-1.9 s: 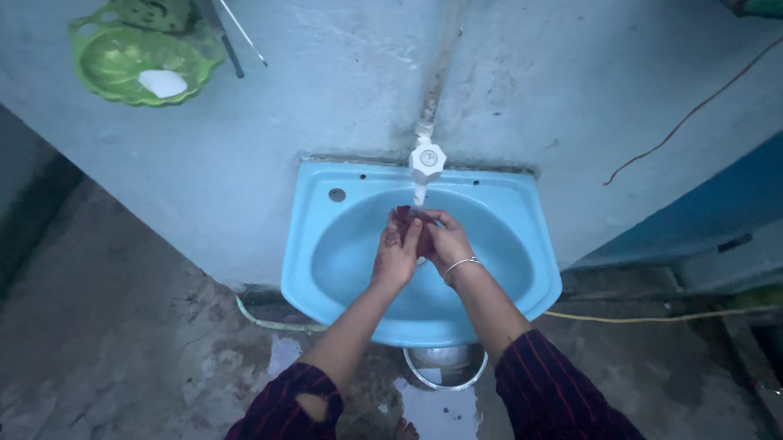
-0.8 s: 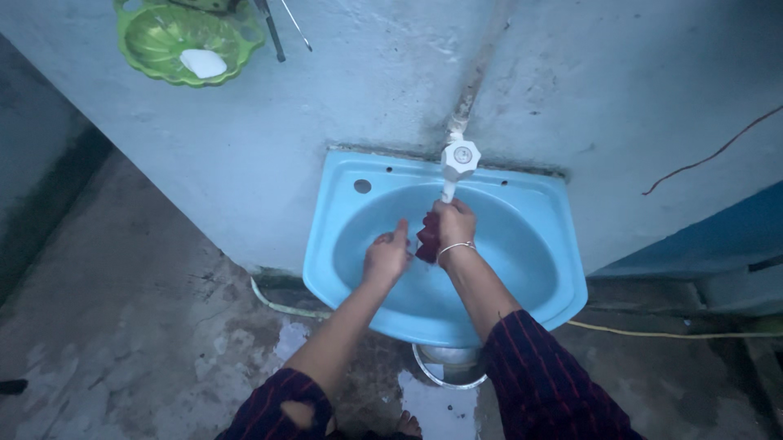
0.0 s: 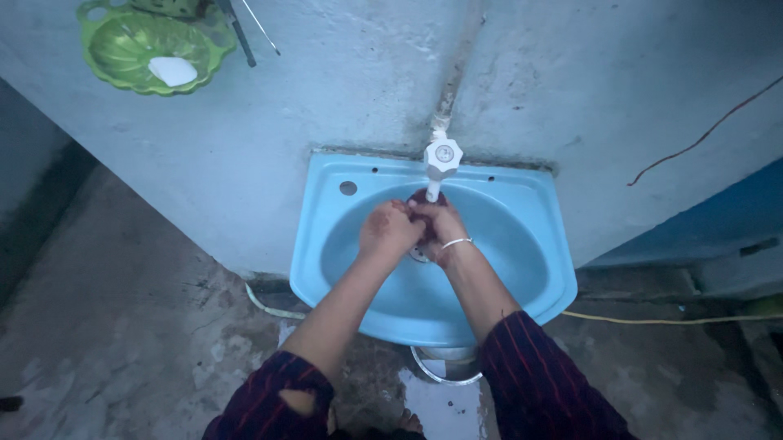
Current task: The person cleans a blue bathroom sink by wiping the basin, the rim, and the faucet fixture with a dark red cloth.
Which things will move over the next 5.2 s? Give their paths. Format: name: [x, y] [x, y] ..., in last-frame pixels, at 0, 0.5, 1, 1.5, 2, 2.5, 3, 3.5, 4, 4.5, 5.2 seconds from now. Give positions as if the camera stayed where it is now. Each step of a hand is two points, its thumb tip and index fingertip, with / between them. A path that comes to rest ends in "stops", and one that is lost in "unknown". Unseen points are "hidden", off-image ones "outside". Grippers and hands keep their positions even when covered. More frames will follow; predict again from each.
dark red cloth: [423, 218] [422, 242] [417, 229] [400, 243] [395, 242] [391, 241] [386, 240] [451, 261] [531, 272] [542, 277] [534, 219]
left hand: [420, 221]/[408, 217] [471, 165]/[432, 162] [442, 181]/[452, 138] [399, 186]/[371, 154] [384, 176]/[382, 199] [376, 191]/[381, 206] [374, 192]/[393, 213] [451, 257]/[450, 225] [516, 257]/[506, 243] [528, 266]/[526, 254] [522, 235]/[507, 217]
right hand: [413, 206]/[418, 196] [419, 194]/[416, 213] [424, 196]/[411, 211] [389, 187]/[375, 196] [381, 187]/[362, 196] [386, 195]/[373, 200] [407, 199]/[382, 218] [475, 241]/[458, 241] [567, 271]/[556, 258] [579, 251]/[562, 249] [566, 203]/[551, 204]

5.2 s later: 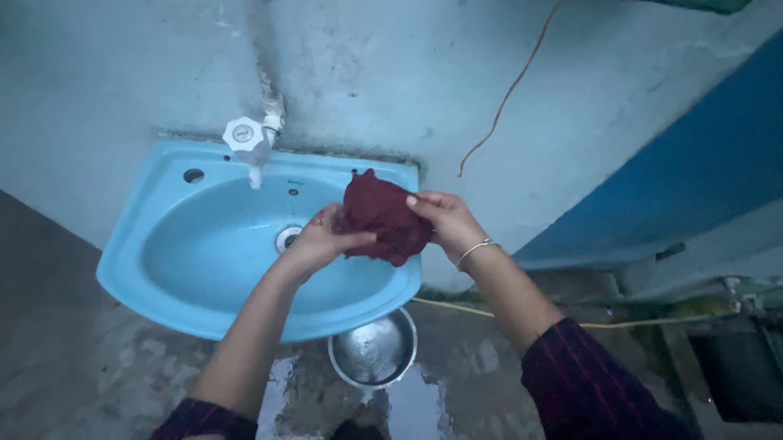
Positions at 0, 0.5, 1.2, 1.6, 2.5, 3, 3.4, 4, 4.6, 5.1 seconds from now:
dark red cloth: [384, 219] [378, 202] [378, 178] [376, 176] [371, 189] [405, 206] [391, 227] [399, 217] [384, 174] [389, 196]
left hand: [369, 235]/[362, 217] [325, 216]/[336, 202] [361, 198]/[341, 179] [390, 200]/[351, 167] [329, 187]/[333, 179] [391, 241]/[381, 238] [377, 246]/[338, 246] [415, 245]/[366, 224] [342, 237]/[299, 226] [315, 273]/[278, 270]
right hand: [411, 201]/[403, 203] [410, 167]/[399, 170] [395, 159]/[373, 136] [385, 161]/[365, 118] [390, 165]/[367, 150] [420, 191]/[399, 173] [408, 228]/[394, 222] [430, 240]/[396, 203] [412, 182]/[387, 163] [385, 227]/[364, 223]

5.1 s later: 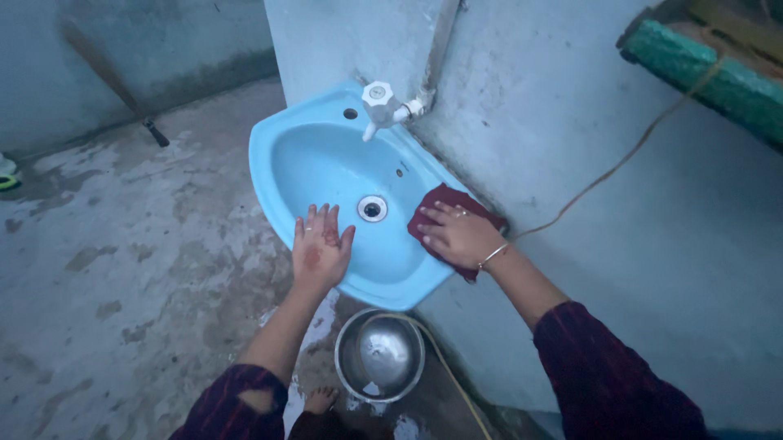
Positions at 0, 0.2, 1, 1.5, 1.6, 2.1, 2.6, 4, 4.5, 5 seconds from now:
dark red cloth: [454, 225] [456, 233] [455, 237] [401, 287] [387, 280] [360, 272] [315, 231] [416, 285] [456, 246] [451, 245]
left hand: [352, 228]/[334, 204] [351, 227]/[338, 205] [355, 229]/[352, 216] [339, 232]/[335, 213] [312, 220]/[301, 197] [271, 209]/[287, 190] [258, 204]/[288, 197] [384, 237]/[377, 217] [372, 238]/[367, 230] [371, 236]/[366, 236]
right hand: [428, 243]/[418, 228] [429, 233]/[422, 205] [426, 252]/[427, 224] [386, 279]/[390, 260] [393, 268]/[393, 251] [352, 303]/[335, 246] [286, 224]/[306, 207] [405, 310]/[393, 271] [460, 286]/[430, 234] [453, 290]/[422, 245]

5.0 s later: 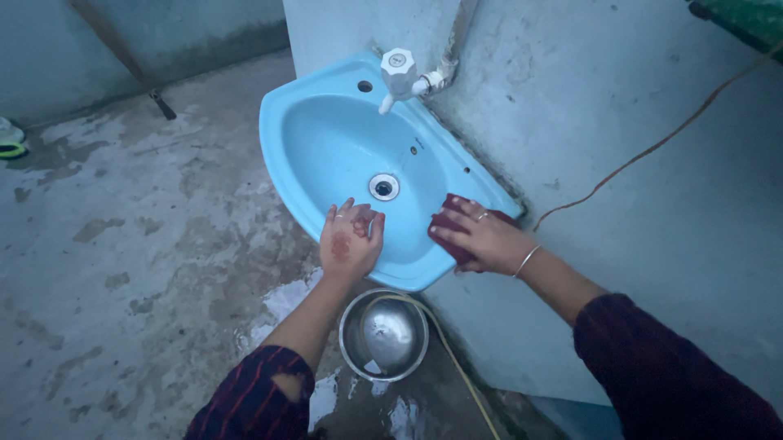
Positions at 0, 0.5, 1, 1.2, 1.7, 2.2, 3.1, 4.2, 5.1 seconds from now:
dark red cloth: [462, 231] [440, 261] [417, 272] [417, 278] [342, 229] [314, 176] [305, 149] [375, 258] [317, 196]
left hand: [381, 219]/[375, 220] [385, 219]/[383, 216] [389, 221]/[389, 220] [384, 223]/[386, 208] [261, 182]/[278, 180] [239, 155]/[264, 154] [229, 160]/[255, 162] [336, 246]/[335, 233] [249, 172]/[276, 177]
right hand: [462, 276]/[433, 230] [430, 301]/[408, 256] [385, 287]/[393, 249] [368, 284]/[385, 262] [319, 217]/[328, 204] [296, 152]/[307, 148] [287, 146]/[308, 119] [340, 265]/[342, 231] [294, 174]/[306, 169]

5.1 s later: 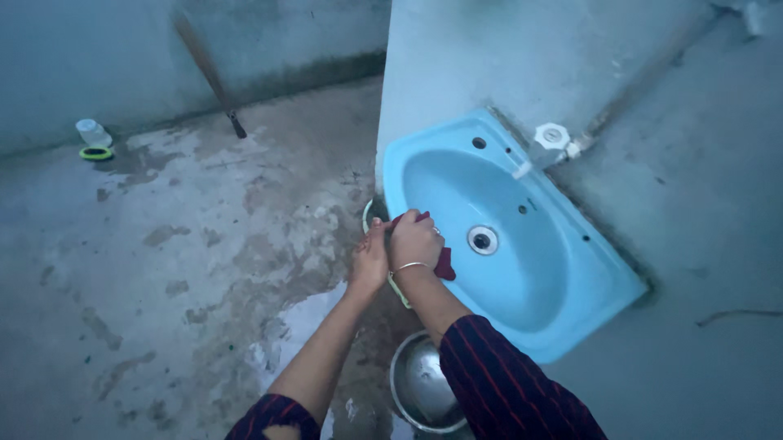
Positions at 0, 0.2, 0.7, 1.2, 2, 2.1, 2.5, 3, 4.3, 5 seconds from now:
dark red cloth: [426, 247] [420, 226] [414, 176] [426, 159] [428, 156] [436, 154] [475, 153] [441, 170] [475, 145] [479, 144]
left hand: [375, 221]/[389, 225] [364, 203]/[383, 210] [360, 169]/[381, 173] [360, 143]/[387, 147] [436, 153]/[409, 149] [444, 151]/[421, 147] [465, 138]/[469, 140] [414, 155]/[422, 158] [476, 153]/[459, 135] [448, 152]/[448, 113]
right hand: [406, 223]/[417, 219] [398, 202]/[414, 198] [385, 167]/[438, 153] [410, 122]/[448, 144] [475, 170]/[504, 148] [473, 173]/[505, 151] [464, 194]/[507, 152] [465, 194]/[507, 150] [477, 193]/[507, 147] [496, 157]/[513, 155]

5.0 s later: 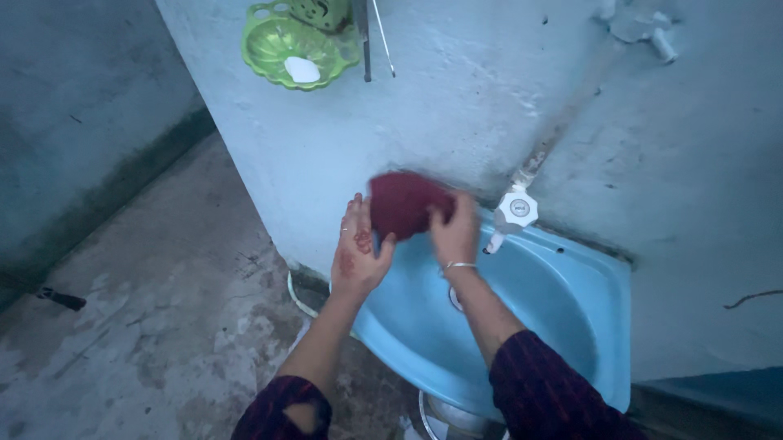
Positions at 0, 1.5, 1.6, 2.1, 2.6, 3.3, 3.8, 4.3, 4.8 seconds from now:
dark red cloth: [407, 204] [482, 219] [479, 216] [407, 193] [457, 212] [479, 223] [413, 203] [468, 225] [587, 283]
left hand: [391, 238]/[364, 198] [398, 239]/[374, 201] [399, 238]/[374, 201] [397, 240]/[371, 200] [392, 237]/[368, 198] [394, 242]/[373, 201] [392, 242]/[365, 198] [393, 240]/[365, 199] [388, 257]/[369, 223]
right hand: [433, 208]/[447, 197] [490, 251]/[472, 219] [484, 250]/[467, 218] [402, 213]/[389, 183] [467, 242]/[449, 212] [499, 260]/[477, 226] [416, 231]/[397, 198] [489, 253]/[468, 226] [601, 316]/[583, 269]

